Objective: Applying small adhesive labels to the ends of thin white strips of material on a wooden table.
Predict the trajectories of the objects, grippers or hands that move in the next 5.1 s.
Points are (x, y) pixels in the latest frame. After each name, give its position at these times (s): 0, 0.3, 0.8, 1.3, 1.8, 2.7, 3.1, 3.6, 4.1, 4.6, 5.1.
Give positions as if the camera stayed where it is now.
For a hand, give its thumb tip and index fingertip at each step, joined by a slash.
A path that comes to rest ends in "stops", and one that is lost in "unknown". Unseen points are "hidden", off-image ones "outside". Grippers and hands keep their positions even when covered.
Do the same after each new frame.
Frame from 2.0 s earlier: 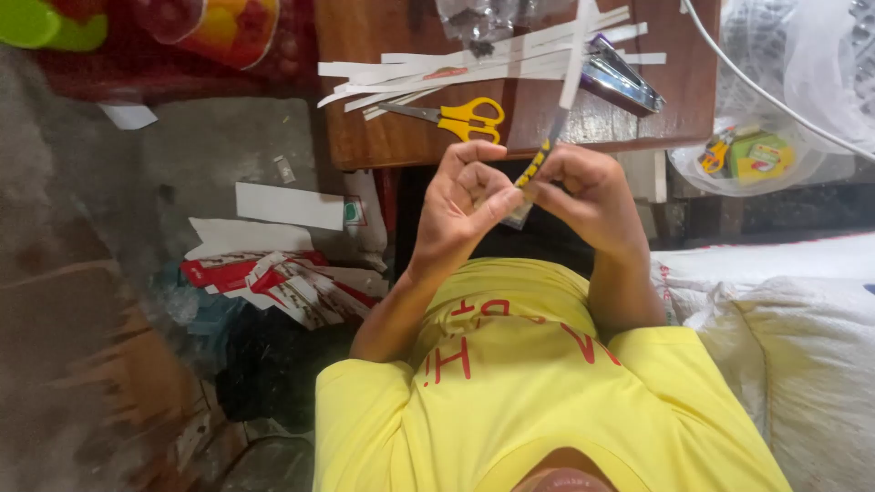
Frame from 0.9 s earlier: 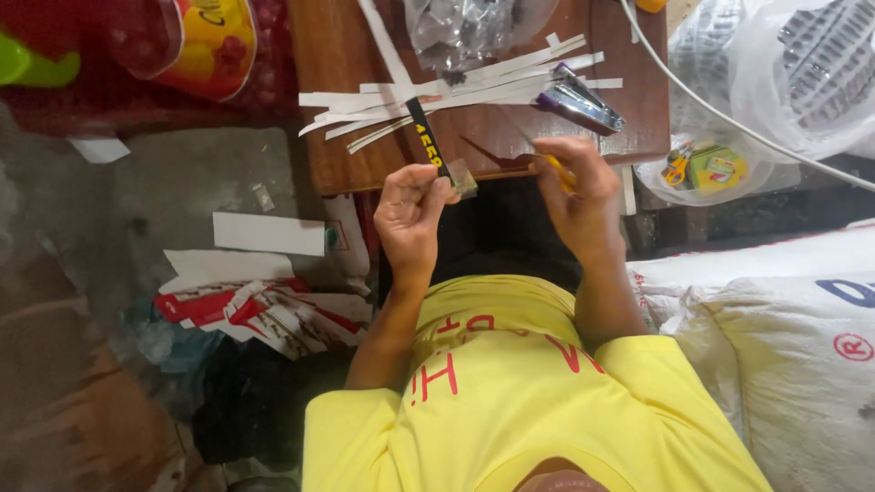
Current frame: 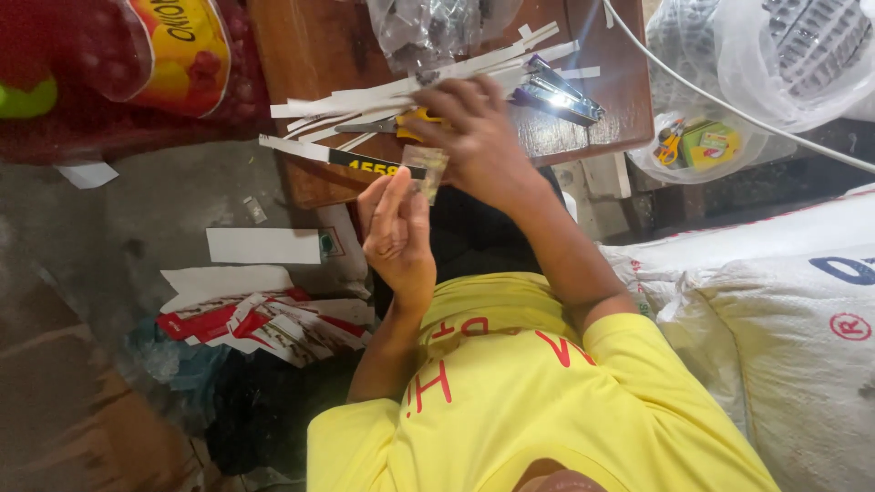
white paper strip with black and yellow printed end: (342, 159) (399, 131) (401, 111) (423, 128) (425, 136) (430, 176) (420, 200) (418, 197) (432, 182) stops
small clear plastic packet: (424, 172) (487, 151) (509, 146) (525, 133) (523, 133) (534, 131) (541, 155) (541, 143) (534, 140) stops
purple and metal stapler: (558, 93) (543, 94) (568, 112) (544, 97) (559, 124) (571, 122) (597, 117) (584, 127) (551, 133) (543, 125) (549, 133)
left hand: (417, 197)/(405, 173) (494, 189)/(474, 148) (537, 206)/(492, 148) (519, 199)/(508, 166) (513, 168)/(510, 125) (507, 174)/(519, 144) (504, 171)/(517, 156) (510, 153)/(518, 147) (518, 156)/(522, 145) (515, 156)/(519, 146) (516, 157)/(515, 147)
right hand: (424, 150)/(404, 118) (521, 113)/(562, 60) (575, 130)/(569, 112) (538, 118)/(542, 80) (557, 146)/(567, 144) (573, 137)/(585, 112) (604, 136)/(616, 114) (593, 143)/(604, 119) (553, 156)/(565, 128) (547, 151)/(557, 129) (547, 153)/(571, 116)

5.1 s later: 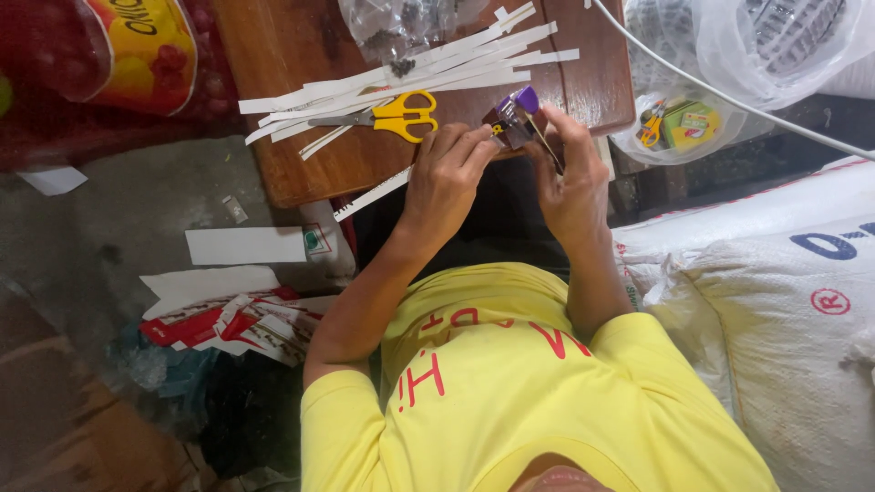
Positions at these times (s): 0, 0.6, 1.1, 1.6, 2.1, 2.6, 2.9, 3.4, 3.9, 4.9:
white paper strip with black and yellow printed end: (406, 176) (403, 175) (401, 177) (401, 178) (403, 181) (400, 180) (397, 177) (389, 207) (400, 211) (378, 221)
small clear plastic packet: (510, 126) (508, 124) (510, 125) (511, 124) (509, 120) (517, 144) (517, 149) (541, 198) (553, 209) (544, 198)
purple and metal stapler: (526, 120) (523, 133) (533, 140) (545, 144) (523, 138) (551, 56) (540, 66) (546, 72) stops
left hand: (494, 146)/(493, 136) (495, 147)/(491, 147) (487, 147)/(487, 162) (485, 142)/(487, 156) (486, 142)/(487, 157) (472, 162)/(500, 148) (475, 161)/(493, 153) (495, 213)/(503, 210) (510, 225)/(514, 231) (514, 209)/(512, 203)
right hand: (526, 142)/(549, 102) (532, 146)/(533, 121) (534, 155)/(550, 133) (547, 164)/(569, 148) (526, 154)/(534, 134) (575, 87)/(561, 52) (548, 101)/(553, 89) (511, 224)/(544, 181) (546, 206)/(549, 205) (514, 204)/(524, 196)

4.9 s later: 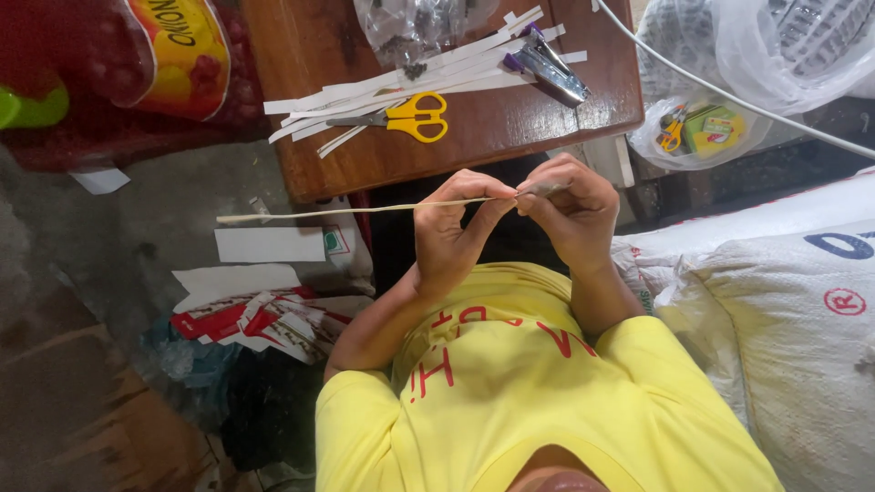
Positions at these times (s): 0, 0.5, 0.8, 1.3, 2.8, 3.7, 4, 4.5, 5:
white paper strip with black and yellow printed end: (383, 208) (403, 256) (406, 140) (473, 81) (446, 36) (448, 48) (471, 49) (489, 51) (475, 54)
small clear plastic packet: (541, 189) (536, 190) (511, 217) (502, 189) (486, 170) (467, 169) (470, 173) stops
purple and metal stapler: (548, 68) (548, 68) (548, 68) (548, 68) (546, 66) (511, 166) (513, 168) stops
left hand: (512, 198)/(510, 193) (511, 195)/(510, 192) (502, 205)/(510, 165) (483, 183)/(483, 158) (473, 156)/(473, 160) (460, 160)/(465, 149) (466, 165)/(470, 154) (469, 160)/(473, 138) (471, 158)/(474, 136)
right hand: (515, 196)/(524, 189) (507, 198)/(514, 185) (509, 202)/(513, 195) (507, 171)/(511, 171) (529, 91)/(561, 50) (495, 196)/(492, 147) (494, 193)/(497, 150) stops

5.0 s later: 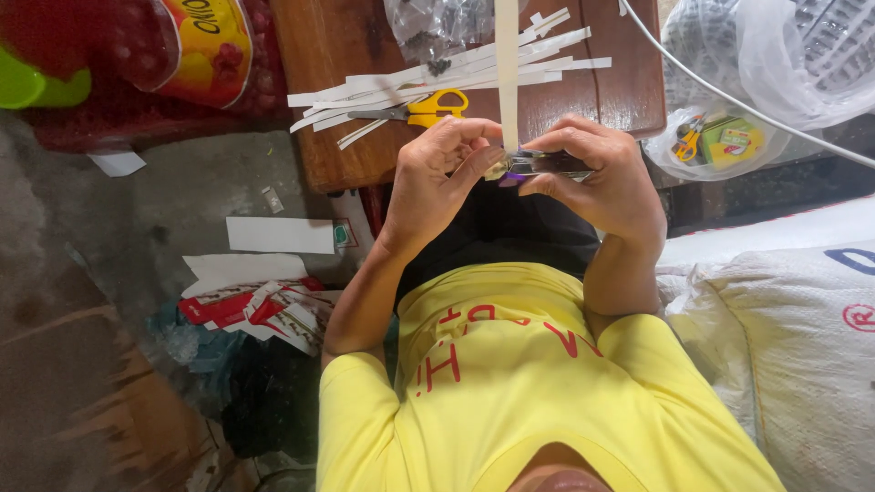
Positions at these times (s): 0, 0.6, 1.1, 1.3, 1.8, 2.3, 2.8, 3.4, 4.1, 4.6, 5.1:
white paper strip with black and yellow printed end: (507, 48) (535, 46) (539, 44) (515, 36) (474, 43) (492, 39) (494, 33) (446, 238) (473, 57) (613, 289) (622, 243)
small clear plastic packet: (499, 167) (502, 166) (498, 168) (497, 164) (489, 154) (510, 167) (528, 148) (534, 147) (538, 175) (556, 156) (533, 192)
purple and metal stapler: (541, 167) (546, 166) (542, 166) (534, 164) (571, 76) (580, 81) stops
left hand: (495, 152)/(501, 130) (523, 188)/(511, 139) (523, 182)/(517, 143) (504, 137)/(508, 132) (484, 116)/(490, 125) (503, 128)/(506, 121) (507, 140)/(509, 110) (483, 174)/(484, 119) (521, 168)/(525, 161) (535, 170)/(546, 160) (532, 208)/(537, 207)
right hand: (516, 187)/(523, 150) (519, 184)/(529, 153) (515, 182)/(526, 157) (508, 182)/(518, 150) (560, 94)/(580, 53) (527, 150)/(525, 149) (546, 136)/(553, 131) (548, 164)/(540, 172) (548, 159)/(570, 132) (551, 164)/(552, 157) (545, 201)/(551, 209)

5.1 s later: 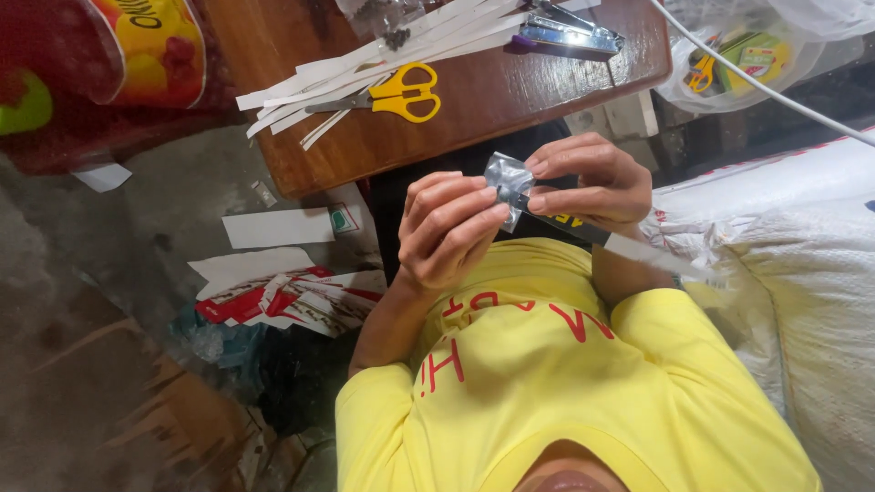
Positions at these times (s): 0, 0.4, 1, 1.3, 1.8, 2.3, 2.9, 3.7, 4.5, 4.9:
white paper strip with black and yellow printed end: (615, 242) (610, 235) (603, 234) (600, 244) (576, 176) (508, 212) (466, 122) (399, 56) outside outside
small clear plastic packet: (507, 190) (503, 202) (502, 201) (506, 192) (471, 214) (445, 228) (472, 236) (514, 207) (498, 10) (499, 39)
left hand: (507, 210)/(512, 211) (501, 222)/(485, 228) (500, 212)/(499, 216) (493, 204)/(502, 203) (483, 214)/(471, 208) (434, 232)/(432, 222) (449, 236)/(457, 229) (490, 184)/(468, 147) outside (476, 11)/outside
right hand: (524, 195)/(531, 208) (534, 205)/(532, 213) (538, 219)/(536, 211) (528, 204)/(530, 209) (489, 193)/(501, 192) (446, 198)/(446, 198) (474, 197)/(477, 197) (508, 187)/(496, 164) (489, 10)/outside (512, 4)/outside

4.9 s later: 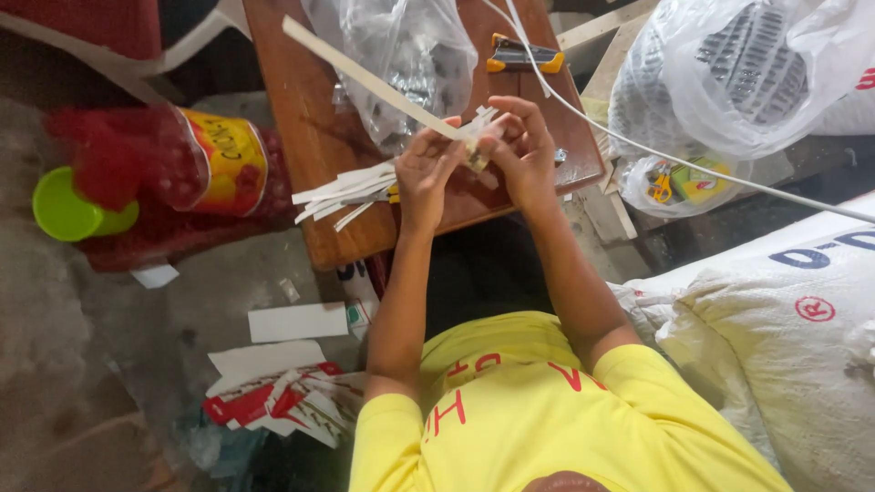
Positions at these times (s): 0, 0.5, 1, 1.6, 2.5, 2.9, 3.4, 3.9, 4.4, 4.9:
white paper strip with black and yellow printed end: (380, 86) (382, 131) (359, 144) (358, 132) (360, 115) (359, 130) (361, 149) (359, 142) (361, 126) (377, 148)
small clear plastic packet: (479, 157) (477, 160) (467, 155) (464, 141) (462, 145) (466, 145) (467, 140) (467, 140) (469, 146) (482, 165)
left hand: (463, 142)/(451, 119) (460, 151)/(453, 128) (456, 154)/(445, 131) (460, 151)/(453, 141) (457, 152)/(445, 128) (455, 149)/(442, 130) (457, 149)/(442, 128) (459, 150)/(446, 131) (460, 151)/(446, 136) (462, 153)/(451, 130)
right hand: (485, 138)/(500, 101) (482, 136)/(479, 134) (471, 145)/(471, 145) (466, 148)/(469, 147) (471, 157)/(471, 154) (467, 157)/(469, 152) (470, 158)/(472, 153) (472, 156)/(475, 153) (473, 160)/(481, 159) (480, 154)/(491, 123)

